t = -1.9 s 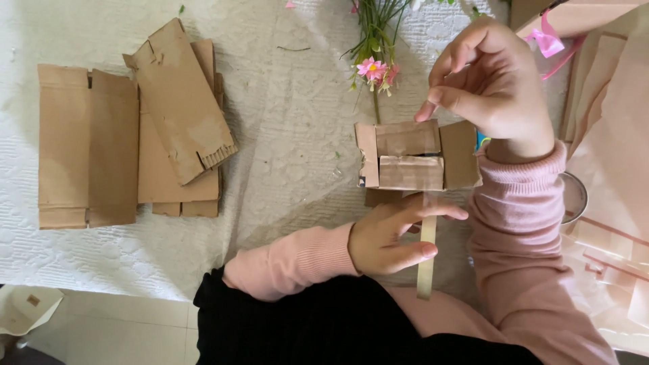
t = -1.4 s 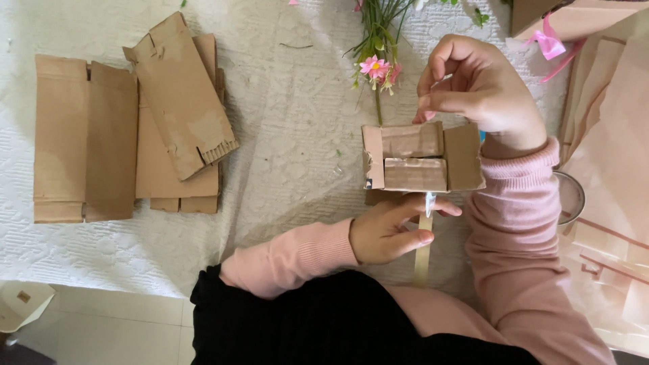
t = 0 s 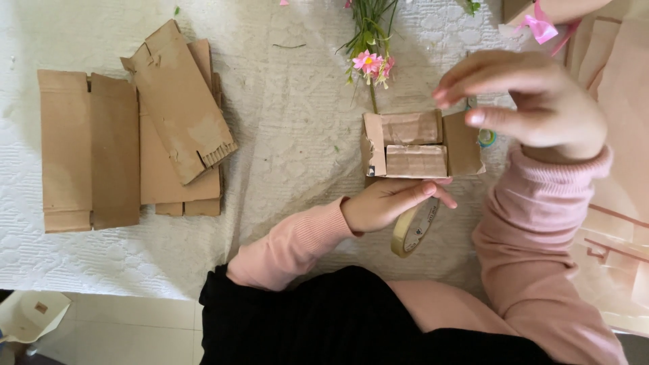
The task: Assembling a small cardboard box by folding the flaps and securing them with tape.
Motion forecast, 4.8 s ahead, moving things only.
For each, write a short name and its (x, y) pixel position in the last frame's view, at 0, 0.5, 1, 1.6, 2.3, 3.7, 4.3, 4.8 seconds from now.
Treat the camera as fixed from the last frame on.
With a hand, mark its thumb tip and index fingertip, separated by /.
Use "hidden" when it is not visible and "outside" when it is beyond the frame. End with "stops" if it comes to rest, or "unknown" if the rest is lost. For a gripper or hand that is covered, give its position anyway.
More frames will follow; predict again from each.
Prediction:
left hand: (430, 186)/(450, 204) (431, 187)/(450, 203) (431, 188)/(453, 195) (430, 186)/(454, 191) (430, 187)/(455, 193) (434, 191)/(455, 199) (432, 186)/(450, 197) (430, 188)/(450, 197)
right hand: (467, 119)/(445, 105) (453, 157)/(427, 133) (457, 165)/(421, 117) (465, 171)/(430, 118) (459, 192)/(430, 148) (422, 184)/(406, 126) (419, 181)/(389, 133) (416, 180)/(387, 121)

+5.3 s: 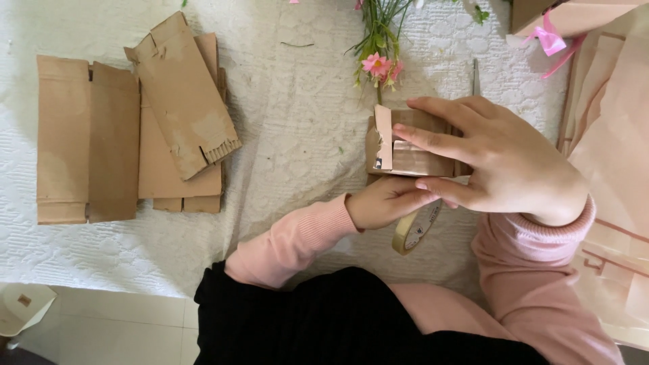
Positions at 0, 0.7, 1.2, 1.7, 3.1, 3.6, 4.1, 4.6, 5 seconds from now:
roll of clear tape: (417, 223) (418, 223) (419, 224) (419, 224) (424, 250) (432, 260) (419, 249) (422, 238) (426, 244)
blue-handled scissors: (477, 81) (477, 81) (477, 81) (477, 81) (477, 81) (506, 113) (534, 230) (501, 217) (495, 212)
left hand: (436, 193)/(453, 204) (437, 194)/(455, 205) (437, 193)/(455, 204) (437, 196)/(455, 207) (435, 186)/(452, 201) (430, 185)/(445, 201) (425, 185)/(442, 202) (425, 188)/(445, 193) (432, 193)/(454, 203)
right hand: (422, 185)/(396, 133) (426, 185)/(399, 125) (423, 187)/(397, 133) (439, 195)/(417, 108) (475, 145)/(474, 112) (503, 126)/(511, 106) (534, 282)/(544, 218) (511, 266)/(482, 206) (507, 255)/(479, 200)

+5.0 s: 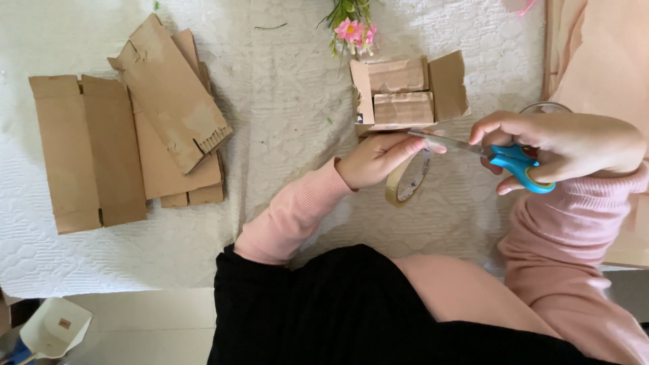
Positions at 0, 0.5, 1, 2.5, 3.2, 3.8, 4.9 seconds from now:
small cardboard box: (403, 96) (400, 97) (396, 85) (402, 97) (387, 89) (394, 97) (398, 103)
roll of clear tape: (408, 175) (409, 175) (407, 170) (309, 130) (276, 125) stops
blue-handled scissors: (487, 152) (486, 152) (482, 149) (415, 37) stops
left hand: (420, 142)/(444, 150) (417, 142)/(440, 152) (414, 139)/(436, 149) (317, 90)/(331, 106) (298, 71)/(299, 82) (393, 112)/(383, 77) (395, 144)/(368, 102)
right hand: (506, 193)/(470, 144) (504, 190)/(467, 143) (502, 181)/(465, 141) (445, 102)/(437, 67) (406, 137)/(391, 60) (406, 142)/(406, 76) (436, 145)/(428, 110)

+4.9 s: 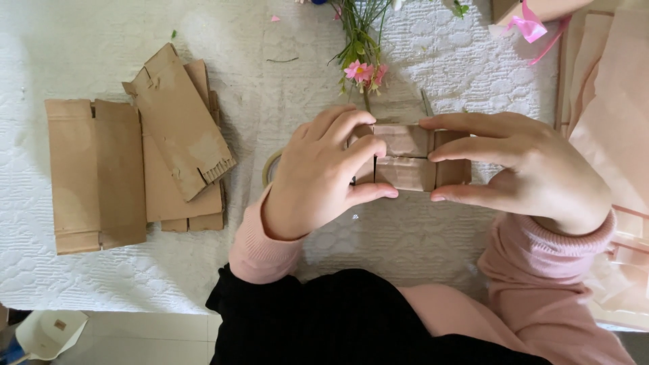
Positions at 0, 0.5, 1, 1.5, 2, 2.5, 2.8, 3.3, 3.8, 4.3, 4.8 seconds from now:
small cardboard box: (404, 157) (400, 155) (401, 154) (409, 150) (411, 148) (409, 150) (408, 150) (409, 150) (419, 163) (411, 156) (411, 153)
left hand: (398, 192)/(374, 151) (397, 190)/(367, 156) (399, 187)/(370, 154) (404, 185)/(375, 152) (406, 182)/(377, 150) (405, 185)/(402, 135) (404, 187)/(408, 129) (409, 187)/(394, 109) (416, 203)/(408, 128) (406, 191)/(402, 128) (404, 187)/(402, 128)
right hand: (440, 199)/(434, 163) (437, 198)/(428, 153) (435, 191)/(433, 165) (442, 158)/(434, 144) (436, 151)/(439, 144) (435, 156)/(428, 140) (433, 165)/(411, 136) (443, 199)/(416, 132) (459, 214)/(424, 156) (440, 185)/(407, 127) (442, 181)/(415, 112)

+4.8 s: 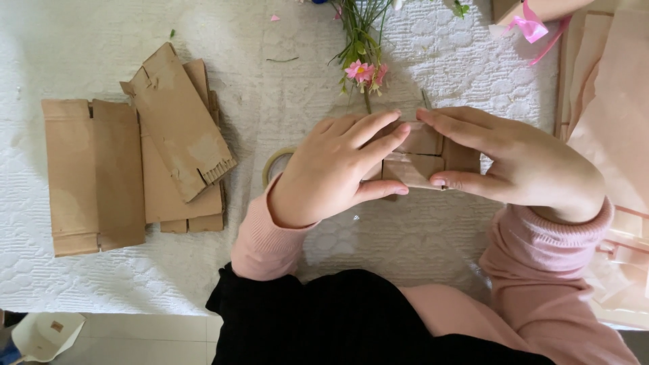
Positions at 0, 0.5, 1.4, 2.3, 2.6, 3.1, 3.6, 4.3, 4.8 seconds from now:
small cardboard box: (414, 155) (413, 156) (414, 164) (417, 166) (416, 167) (414, 163) (421, 168) (418, 121) (417, 117)
blue-handled scissors: (426, 99) (426, 99) (426, 99) (426, 99) (426, 99) (426, 99) (426, 110) (528, 91) (498, 185)
left hand: (406, 189)/(404, 130) (405, 190)/(406, 119) (373, 154)/(390, 148) (395, 167)/(396, 147) (392, 170)/(395, 157) (392, 160)/(388, 158) (416, 206)/(423, 140) (424, 168)/(392, 80) (418, 153)/(389, 83)
right hand: (444, 183)/(417, 113) (442, 184)/(412, 120) (419, 211)/(443, 140) (425, 217)/(431, 152) (424, 218)/(426, 160) (444, 198)/(429, 143) (433, 136)/(436, 118) (525, 80)/(540, 46) (483, 174)/(462, 163)

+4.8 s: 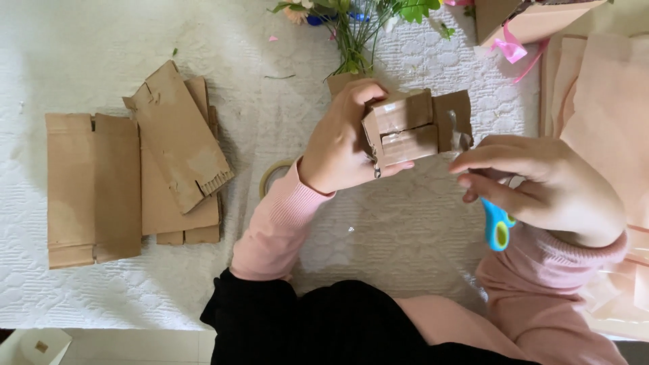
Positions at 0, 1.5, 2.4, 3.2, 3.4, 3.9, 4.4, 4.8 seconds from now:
small cardboard box: (409, 129) (397, 146) (406, 168) (393, 138) (396, 138) stops
blue-handled scissors: (481, 188) (469, 210) (463, 236) (446, 209) (452, 210) (455, 198) (456, 197) (493, 151)
left hand: (411, 164)/(382, 97) (384, 185)/(387, 126) (391, 191)/(392, 145) (392, 185)/(377, 84) (399, 190)/(390, 154) (387, 159)/(375, 151) (385, 161)/(375, 136) (387, 162)/(381, 135)
right hand: (472, 182)/(452, 172) (438, 200)/(428, 185) (441, 221)/(424, 202) (420, 182)/(411, 173) (424, 184)/(415, 171) (424, 181)/(415, 167) (426, 181)/(416, 166) (438, 149)/(441, 137)

